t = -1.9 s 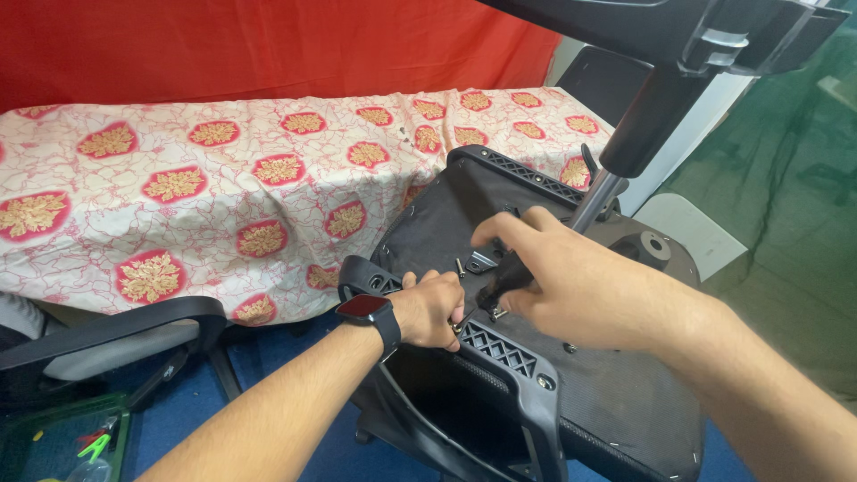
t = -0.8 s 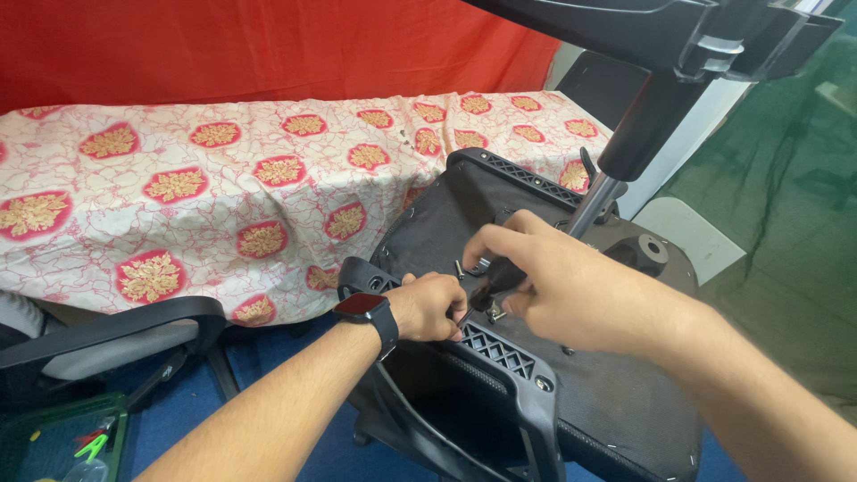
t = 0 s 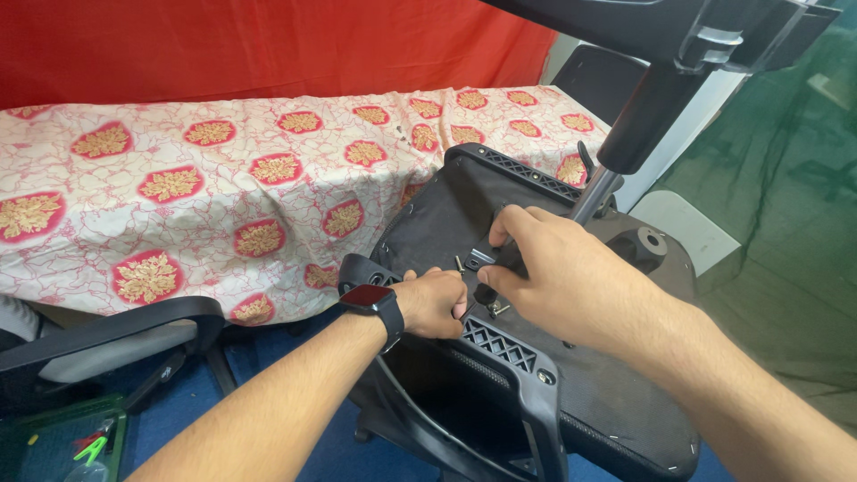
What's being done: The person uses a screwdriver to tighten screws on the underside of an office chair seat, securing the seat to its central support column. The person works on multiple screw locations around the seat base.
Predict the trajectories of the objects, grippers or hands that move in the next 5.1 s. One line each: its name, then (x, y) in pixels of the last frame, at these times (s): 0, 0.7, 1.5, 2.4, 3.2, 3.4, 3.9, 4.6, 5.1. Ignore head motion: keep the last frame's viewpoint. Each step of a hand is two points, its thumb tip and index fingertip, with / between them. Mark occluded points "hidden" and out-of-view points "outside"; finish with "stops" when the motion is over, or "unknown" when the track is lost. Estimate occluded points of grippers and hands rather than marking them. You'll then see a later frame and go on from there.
black-handled screwdriver: (490, 288) (483, 285) (482, 293) (489, 270) (489, 282) (509, 268) (534, 278) (562, 297) (600, 356)
left hand: (452, 333)/(449, 321) (459, 335)/(448, 322) (452, 330)/(447, 324) (450, 308)/(450, 315) (452, 319)/(449, 317) (453, 324)/(438, 323) (447, 285)/(434, 287) (453, 316)/(461, 307) (483, 381)/(529, 353)
right hand: (481, 277)/(500, 238) (494, 295)/(470, 263) (481, 276)/(514, 263) (479, 285)/(504, 236) (496, 276)/(488, 256) (531, 244)/(533, 226) (559, 259)/(566, 254) (584, 282)/(586, 262) (621, 339)/(626, 324)

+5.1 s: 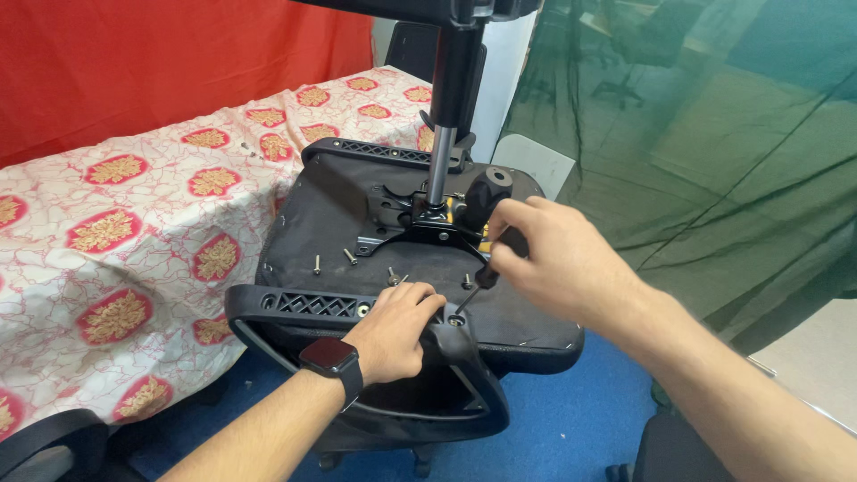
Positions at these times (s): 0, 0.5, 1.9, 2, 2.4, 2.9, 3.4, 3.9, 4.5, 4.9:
black-handled screwdriver: (490, 273) (484, 272) (461, 288) (463, 276) (466, 270) (464, 272) (464, 264) (463, 266) (462, 271) (468, 267)
left hand: (415, 344)/(442, 301) (427, 331)/(443, 291) (429, 339)/(443, 299) (426, 340)/(443, 292) (424, 336)/(444, 293) (423, 337)/(442, 291) (427, 339)/(443, 288) stops
right hand: (499, 252)/(499, 239) (490, 253)/(488, 241) (451, 276)/(447, 235) (448, 256)/(474, 229) (460, 261)/(463, 233) (442, 255)/(460, 222) (456, 252)/(454, 225) (446, 262)/(454, 228) (460, 268)/(457, 244) (454, 269)/(454, 234)

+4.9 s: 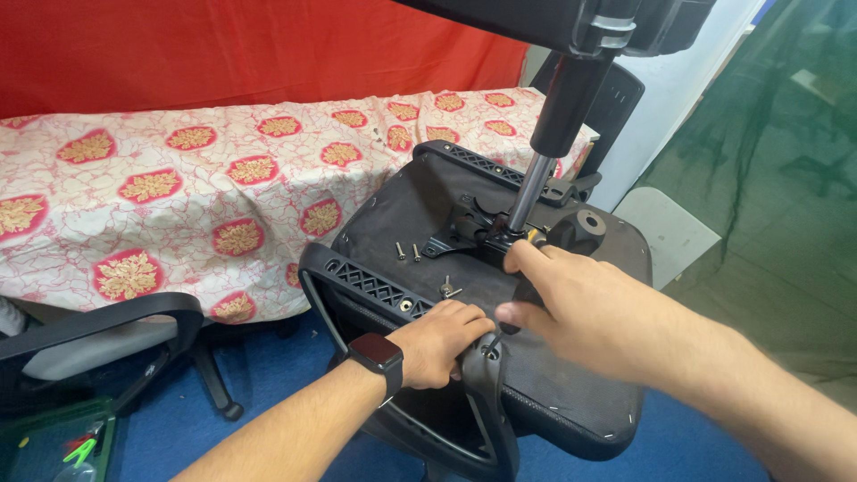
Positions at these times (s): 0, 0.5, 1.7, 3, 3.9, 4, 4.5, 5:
right hand: (499, 311)/(514, 276) (512, 325)/(525, 300) (509, 321)/(506, 281) (519, 332)/(489, 287) (523, 318)/(521, 291) (522, 331)/(501, 307) (516, 314)/(520, 242) (527, 299)/(543, 274)

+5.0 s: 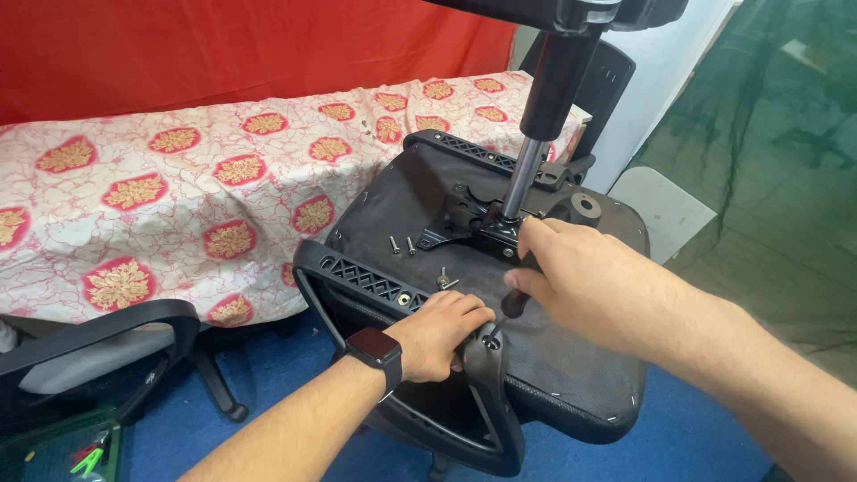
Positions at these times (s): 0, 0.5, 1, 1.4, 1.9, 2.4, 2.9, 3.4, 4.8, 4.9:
black-handled screwdriver: (516, 300) (515, 303) (511, 300) (514, 299) (507, 300) (493, 302) (488, 297) (493, 299) (489, 310) (490, 310)
metal screw: (491, 343) (492, 342) (489, 341) (488, 342) (477, 342) (469, 342) stops
black office chair with chrome column: (485, 245) (485, 245) (485, 245) (488, 248) (496, 253) (496, 257) stops
left hand: (457, 365)/(493, 318) (457, 365)/(494, 318) (453, 363)/(491, 318) (448, 363)/(489, 318) (435, 357)/(479, 322) (429, 352)/(474, 320) (425, 346)/(470, 315) (442, 340)/(455, 325) (448, 325)/(448, 331) (449, 325)/(450, 330)
right hand: (525, 285)/(540, 259) (532, 315)/(498, 299) (530, 307)/(501, 294) (526, 314)/(491, 292) (511, 306)/(500, 242) (491, 282)/(521, 255) (496, 276)/(536, 265) (500, 307)/(477, 287) (478, 328)/(459, 291) (493, 337)/(493, 262)

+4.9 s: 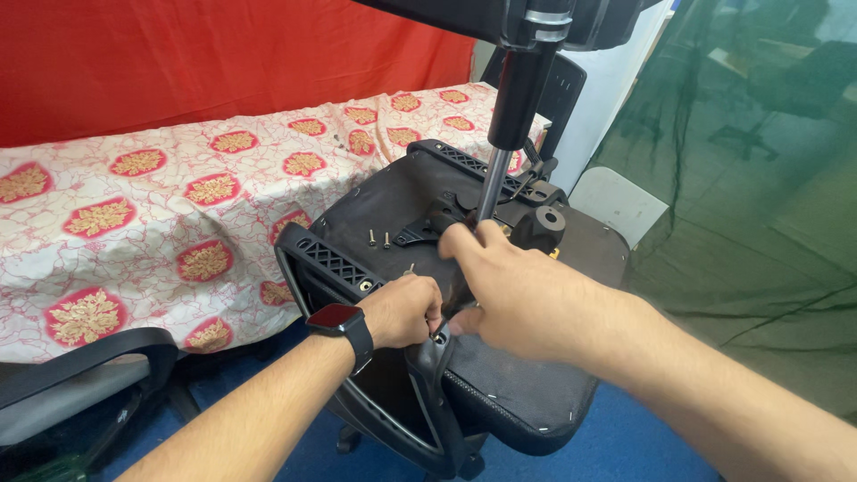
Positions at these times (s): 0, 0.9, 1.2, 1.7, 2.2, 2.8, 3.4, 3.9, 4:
right hand: (459, 326)/(455, 257) (453, 292)/(461, 264) (458, 303)/(449, 279) (463, 302)/(430, 284) (443, 303)/(431, 261) (467, 272)/(495, 263) (458, 308)/(420, 263) (466, 281)/(491, 243) (471, 269)/(498, 263)

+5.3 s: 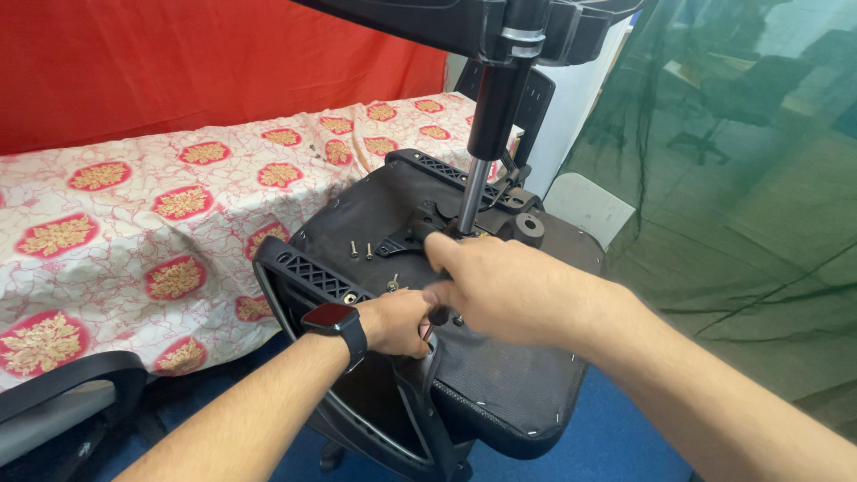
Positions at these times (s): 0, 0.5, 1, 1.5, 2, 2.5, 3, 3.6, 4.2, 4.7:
black-handled screwdriver: (439, 312) (434, 298) (433, 313) (437, 306) (432, 308) (437, 299) (443, 294) (443, 302) stops
right hand: (442, 299)/(460, 280) (416, 321)/(390, 274) (435, 297)/(471, 272) (437, 283)/(469, 272) (433, 311)/(419, 297) (433, 317)/(399, 275) (438, 298)/(443, 243) (445, 278)/(483, 267) (433, 327)/(385, 287) (451, 291)/(479, 262)

